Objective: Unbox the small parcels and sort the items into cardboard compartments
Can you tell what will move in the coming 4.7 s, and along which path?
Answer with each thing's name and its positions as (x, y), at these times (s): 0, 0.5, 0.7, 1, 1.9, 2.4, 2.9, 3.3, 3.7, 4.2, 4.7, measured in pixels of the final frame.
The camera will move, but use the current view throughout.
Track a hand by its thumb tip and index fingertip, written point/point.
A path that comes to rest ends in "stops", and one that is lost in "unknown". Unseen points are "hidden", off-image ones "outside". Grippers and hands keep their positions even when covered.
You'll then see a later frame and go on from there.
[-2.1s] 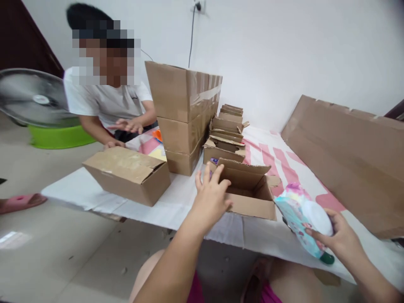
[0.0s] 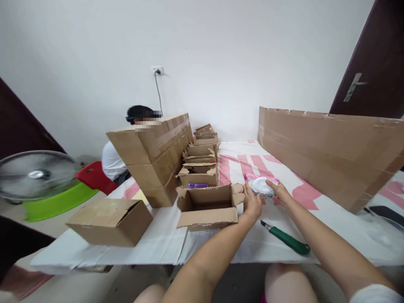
pink and blue wet wipes pack: (263, 187) (264, 236) (248, 241) (233, 240) (214, 240) stops
open cardboard box with torn flaps: (208, 207) (208, 207) (208, 207) (208, 207) (195, 204) (195, 204) (195, 200) (200, 190) (200, 180) (200, 173) (195, 171)
left hand: (258, 196)/(247, 183) (257, 261)/(253, 245) (239, 255)/(234, 247) (218, 238)/(213, 243) (194, 221)/(196, 223) (195, 220)/(196, 222) (198, 213)/(197, 217) (201, 198)/(200, 204) (201, 192)/(200, 191) (206, 183)/(202, 181) (219, 231)/(221, 213)
right hand: (265, 180)/(268, 179) (270, 226)/(269, 214) (255, 232)/(256, 216) (240, 229)/(242, 213) (224, 230)/(226, 213) stops

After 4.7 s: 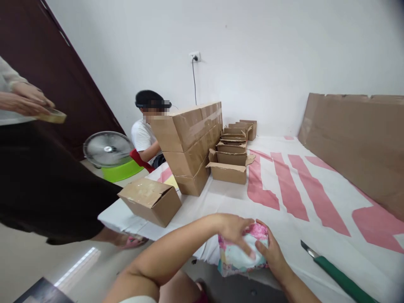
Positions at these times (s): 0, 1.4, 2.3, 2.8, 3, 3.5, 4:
pink and blue wet wipes pack: (242, 248) (222, 183) stops
small taped cardboard parcel: (150, 200) (160, 205) (268, 240) (266, 238) (266, 239) (261, 237) (266, 238)
green utility knife: (338, 274) (338, 274) (338, 274) (338, 274) (347, 283) (368, 301) (364, 299)
left hand: (249, 241)/(250, 218) (141, 195)/(135, 194) (240, 225)/(232, 221) (233, 217)/(233, 201) (232, 218)/(233, 203) (227, 218)/(225, 221) (234, 224)/(236, 224)
right hand: (257, 240)/(256, 220) (250, 238)/(251, 231) (313, 233)/(298, 220) (302, 236)/(296, 230) (309, 243)/(310, 236) (321, 262)/(316, 252) (322, 260)/(316, 253)

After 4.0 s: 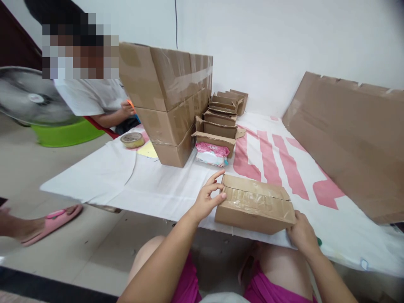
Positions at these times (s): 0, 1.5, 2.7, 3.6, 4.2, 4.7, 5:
green utility knife: (318, 241) hidden (299, 201) (310, 230) stops
right hand: (289, 218)/(284, 214) (265, 195)/(248, 190) (307, 201)/(292, 197) (299, 192)/(295, 190) (253, 197)/(251, 187) (253, 197)/(249, 186) (252, 188)/(250, 187)

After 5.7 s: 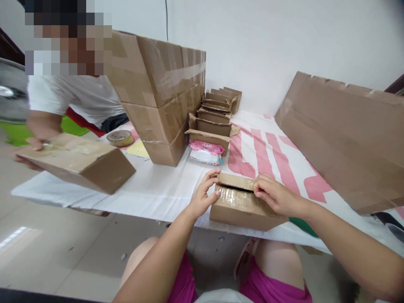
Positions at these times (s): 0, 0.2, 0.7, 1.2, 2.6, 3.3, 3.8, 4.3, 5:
right hand: (257, 191)/(260, 197) (259, 184)/(252, 179) (251, 185)/(250, 191) (265, 197)/(265, 204) (317, 208)/(317, 210) (263, 210)/(264, 218) (265, 203)/(263, 208) stops

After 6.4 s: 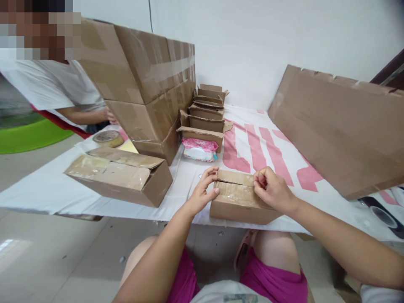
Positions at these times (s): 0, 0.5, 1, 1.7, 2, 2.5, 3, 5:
small taped cardboard parcel: (244, 197) (246, 197) (249, 199) (247, 199) (249, 199) (245, 195) (250, 200) (218, 164)
flat white printed pouch: hidden hidden hidden hidden hidden hidden (246, 202) (266, 144)
left hand: (220, 189)/(221, 182) (223, 192)/(223, 183) (223, 195)/(223, 178) (223, 193)/(224, 180) (223, 195)/(224, 177) (216, 186)/(221, 169) (224, 221)/(219, 169) (199, 184)/(180, 154)
right hand: (257, 183)/(262, 183) (260, 182)/(268, 181) (299, 176)/(304, 175) (327, 235)/(322, 227) (315, 203)/(314, 202) (263, 191)/(258, 188) (257, 207)/(258, 204) (287, 151)/(284, 150)

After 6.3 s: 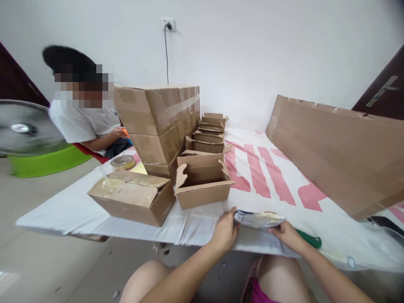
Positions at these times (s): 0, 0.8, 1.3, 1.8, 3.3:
small taped cardboard parcel: (202, 183) (202, 183) (203, 178) (199, 176) (199, 167)
flat white printed pouch: (258, 219) (252, 212) (210, 202) (203, 201) (199, 187)
left hand: (237, 226)/(236, 209) (234, 203)/(232, 204) (197, 198)/(194, 196) (204, 206)/(204, 201) (203, 201)/(200, 185)
right hand: (267, 229)/(265, 219) (264, 220)/(259, 210) (221, 204)/(223, 198) (215, 207)/(220, 202) (219, 208)/(217, 207)

